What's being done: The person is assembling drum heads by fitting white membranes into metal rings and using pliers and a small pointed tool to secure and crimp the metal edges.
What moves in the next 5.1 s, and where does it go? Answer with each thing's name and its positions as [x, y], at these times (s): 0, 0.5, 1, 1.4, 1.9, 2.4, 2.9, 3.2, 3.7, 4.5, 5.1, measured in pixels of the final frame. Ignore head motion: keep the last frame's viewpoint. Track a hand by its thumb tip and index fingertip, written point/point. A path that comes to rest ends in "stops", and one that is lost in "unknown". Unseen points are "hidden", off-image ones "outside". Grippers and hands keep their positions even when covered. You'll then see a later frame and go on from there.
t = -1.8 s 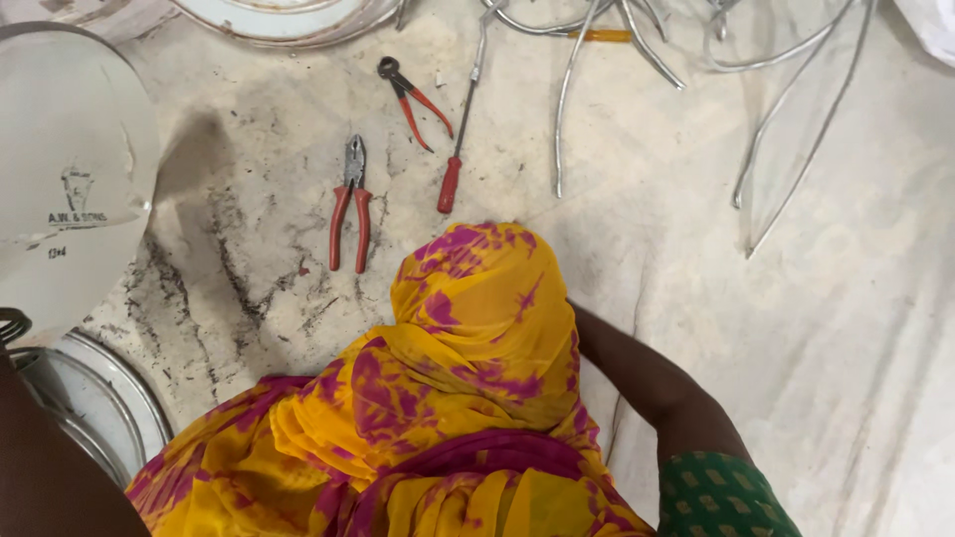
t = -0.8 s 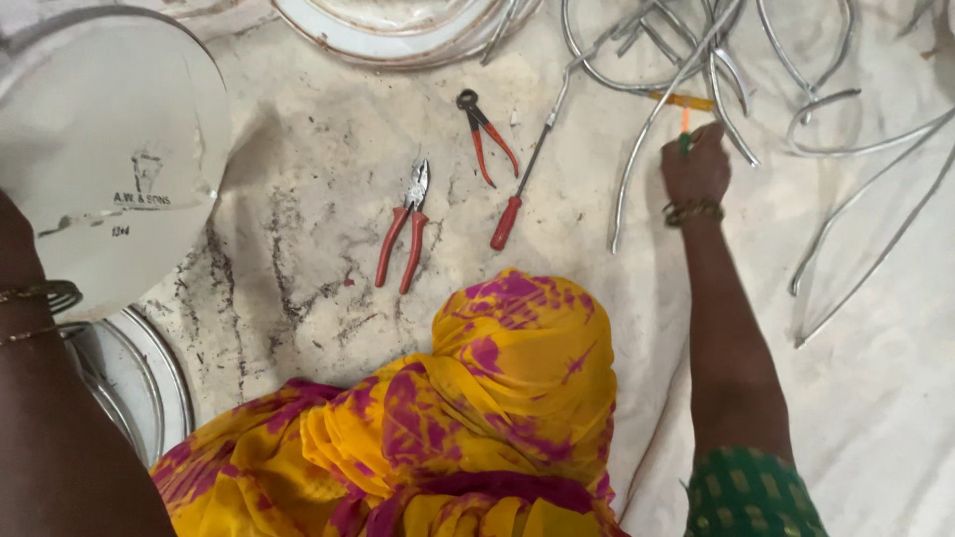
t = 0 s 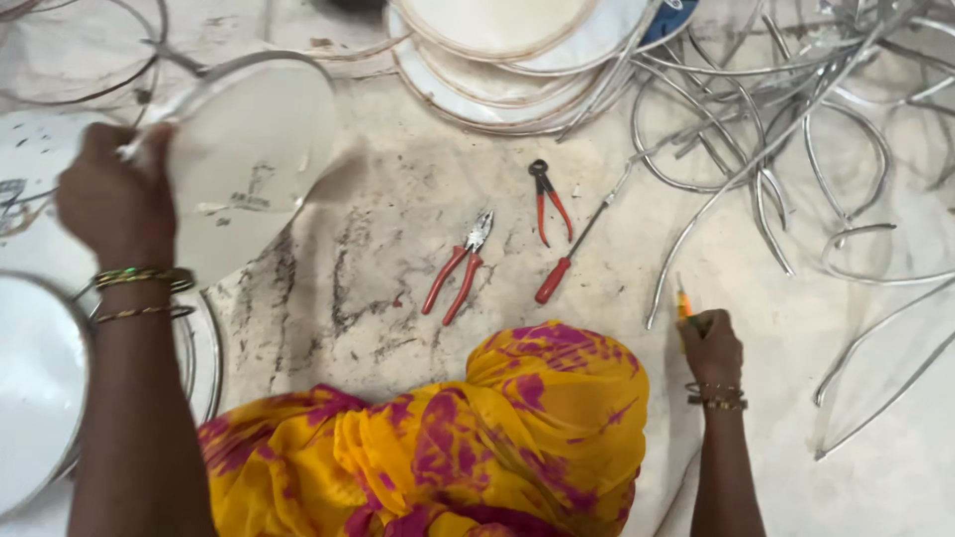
torn white drum head with metal rim: [239, 172] [269, 154] [294, 224] [344, 259] [399, 228] [386, 383] [398, 421] [394, 433] [402, 415] [386, 478] [402, 508]
small green and orange screwdriver: [683, 310] [608, 170] [428, 286] [487, 232] [576, 151] [644, 218] [645, 109] [566, 118] [599, 244] [484, 433] [651, 411]
small yellow screwdriver: [682, 300] [577, 225] [586, 165] stops
left hand: [162, 137]/[131, 148] [239, 146]/[244, 160] [344, 232]/[326, 195] [428, 262]/[375, 216] [280, 261]/[242, 206] [273, 207]/[230, 153] [383, 252]/[360, 235] [401, 269]/[368, 254] [398, 256]/[370, 252] [453, 410]/[302, 362] [391, 399]/[319, 362]
right hand: [680, 324]/[701, 326] [591, 198]/[600, 180] [421, 307]/[415, 289] [445, 313]/[435, 266] [541, 173]/[540, 109] [606, 253]/[585, 185] [632, 119]/[589, 120] [533, 135]/[526, 150] [535, 234]/[562, 233] [476, 408]/[423, 373] [682, 436]/[613, 385]

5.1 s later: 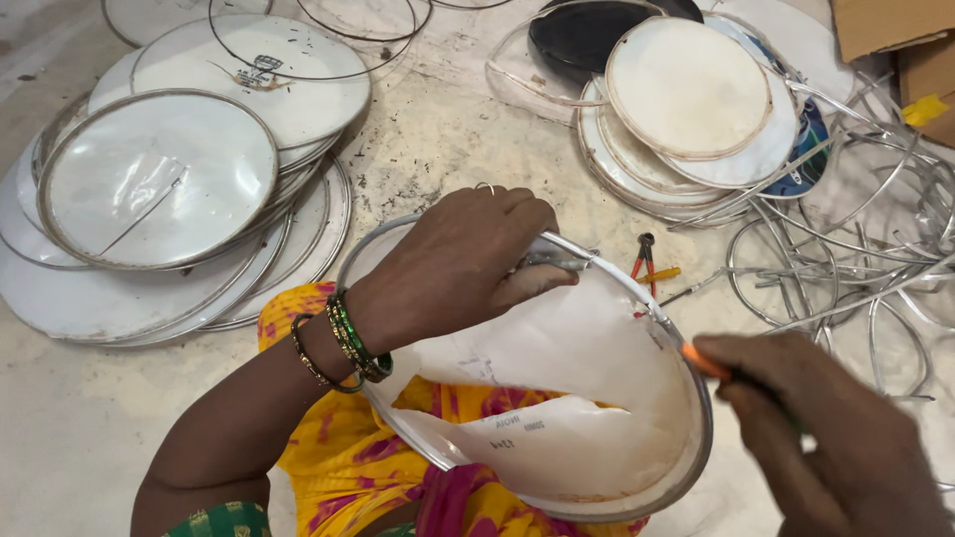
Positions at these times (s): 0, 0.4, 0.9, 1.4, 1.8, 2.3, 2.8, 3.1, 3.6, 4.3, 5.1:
torn white drum head with metal rim: [525, 365] [526, 367] [521, 366] [506, 362] [504, 368] [510, 376] [515, 377] [513, 374] [520, 360] [502, 342] [521, 358]
small green and orange screwdriver: [724, 373] [691, 308] [662, 295] [625, 277] [634, 282] [617, 279] [620, 273] [621, 269] [625, 261] [584, 254] [638, 257]
left hand: [564, 285]/[529, 244] [558, 285]/[527, 250] [557, 284]/[524, 250] [552, 278]/[513, 243] [537, 283]/[512, 249] [535, 286]/[514, 251] [518, 266]/[504, 249] [514, 252]/[504, 241] [494, 226]/[478, 236] [504, 209]/[481, 227] [520, 234]/[484, 248]
right hand: [738, 400]/[705, 345] [692, 327]/[681, 285] [664, 323]/[657, 282] [631, 307]/[622, 274] [625, 292]/[618, 275] [627, 286]/[599, 275] [587, 291]/[563, 285] [579, 280]/[553, 280] [632, 274]/[616, 250] [584, 265]/[593, 265] [626, 262]/[625, 253]

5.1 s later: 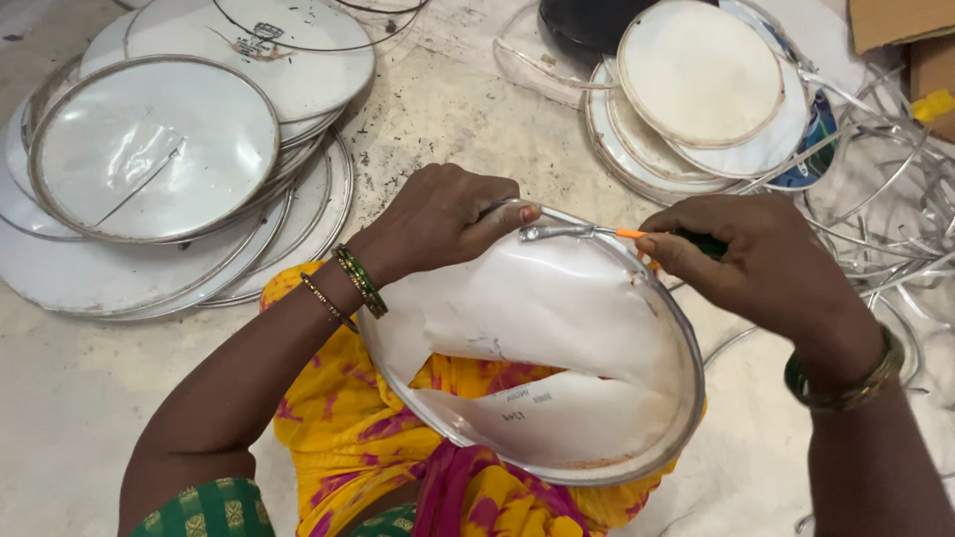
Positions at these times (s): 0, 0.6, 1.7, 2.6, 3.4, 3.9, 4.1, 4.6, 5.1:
torn white drum head with metal rim: [530, 340] [572, 386] [482, 237] [475, 239] [477, 247] [472, 237] [473, 234] [467, 237] [488, 265]
small green and orange screwdriver: [657, 239] hidden [567, 205] [551, 228] [541, 228] [530, 213] [531, 209] [522, 206] [556, 242]
left hand: [532, 211]/[493, 226] [520, 238]/[479, 244] [494, 182]/[463, 182] [491, 192]/[461, 193] [488, 199]/[455, 202] [476, 180]/[449, 189] [491, 206]/[446, 192] [495, 218]/[454, 185] [489, 244]/[456, 213]
right hand: [644, 244]/[642, 234] [584, 269]/[569, 282] [555, 209]/[572, 202] [542, 230]/[550, 233] [537, 219]/[548, 225] [524, 209]/[537, 223] [525, 209]/[536, 224] [523, 209]/[528, 225] [546, 244]/[559, 243]

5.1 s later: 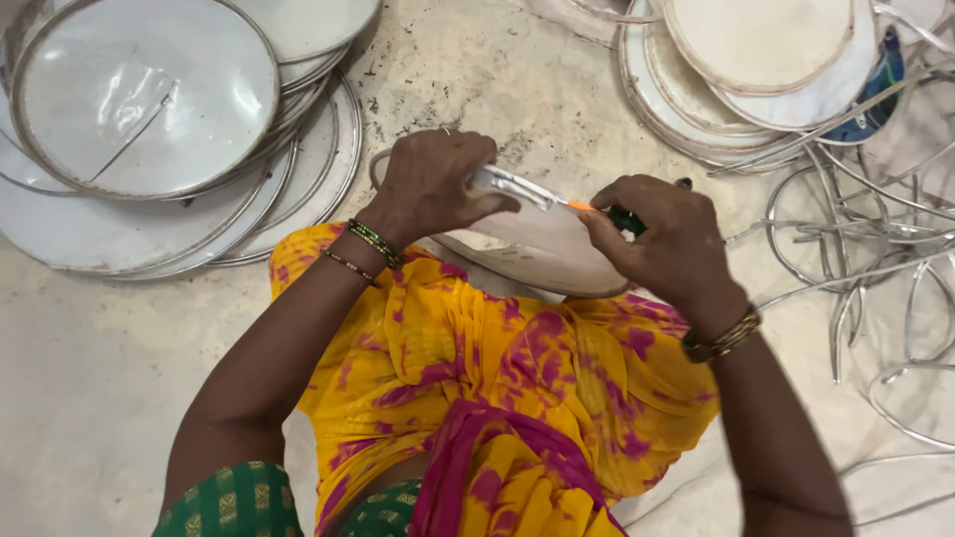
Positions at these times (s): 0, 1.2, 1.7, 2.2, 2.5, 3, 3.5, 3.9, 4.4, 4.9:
torn white drum head with metal rim: [515, 231] [520, 227] [508, 207] [508, 203] [518, 181] [584, 179] [577, 223] [583, 204] [563, 169] [564, 123]
small green and orange screwdriver: [597, 212] [602, 194] [570, 187] [569, 176] [569, 147] [634, 174] [619, 200] [586, 215] [565, 185] [590, 181]
left hand: [517, 208]/[480, 170] [533, 201]/[488, 176] [530, 175]/[482, 156] [529, 171]/[485, 153] [516, 150]/[481, 140] [542, 233]/[535, 204] [669, 132]/[626, 116] [656, 157]/[645, 143] [601, 32]/[590, 7] [621, 51]/[598, 33]
right hand: [586, 214]/[600, 212] [609, 202]/[617, 208] [562, 181]/[571, 192] [562, 170]/[569, 180] [570, 147]/[585, 169] [663, 141]/[692, 118] [655, 181]/[695, 114] [617, 193]/[660, 135] [581, 155]/[594, 122] [621, 146]/[606, 152]

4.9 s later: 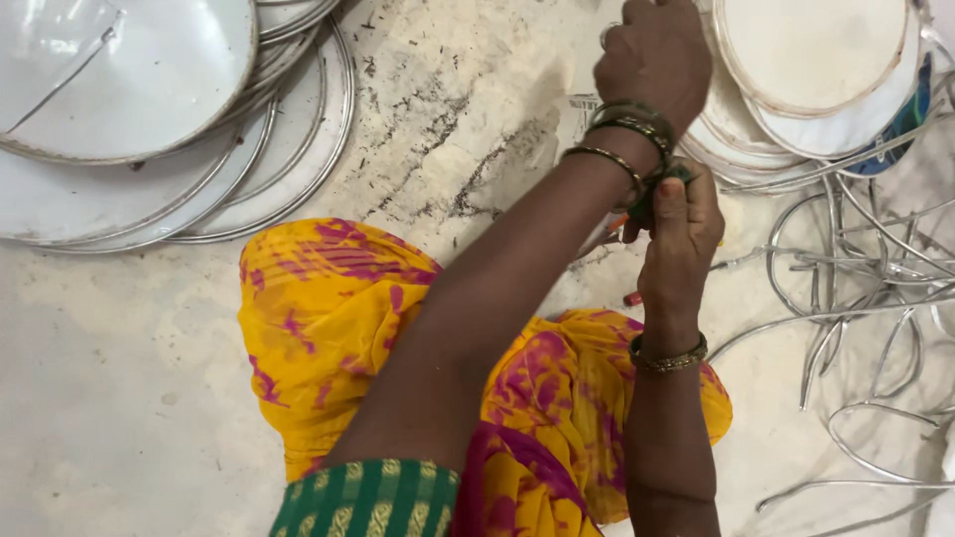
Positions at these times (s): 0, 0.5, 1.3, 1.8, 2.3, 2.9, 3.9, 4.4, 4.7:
torn white drum head with metal rim: [604, 127] [620, 109] [602, 189] [601, 199] [594, 198] [558, 150] [523, 168] [520, 186] [517, 194]
small green and orange screwdriver: [634, 213] [682, 208] [798, 190] [745, 257] [711, 301] stops
red-handled combination pliers: [628, 304] [628, 304] [628, 304] [628, 304] [659, 208] [712, 236] [558, 317] [535, 324] [538, 323]
left hand: [680, 49]/[657, 21] [719, 27]/[715, 48] [685, 61]/[674, 81] [675, 51]/[657, 76] [668, 46]/[655, 71] [586, 28]/[575, 50] [568, 16]/[549, 48] [559, 32]/[553, 56] [563, 32]/[549, 57]
right hand: [676, 178]/[653, 177] [744, 188]/[696, 197] [903, 171]/[848, 173] [688, 240]/[699, 251] [582, 241]/[592, 241] [590, 236]/[608, 239] [561, 357]/[544, 348] [552, 375]/[532, 365] [553, 369]/[535, 361]

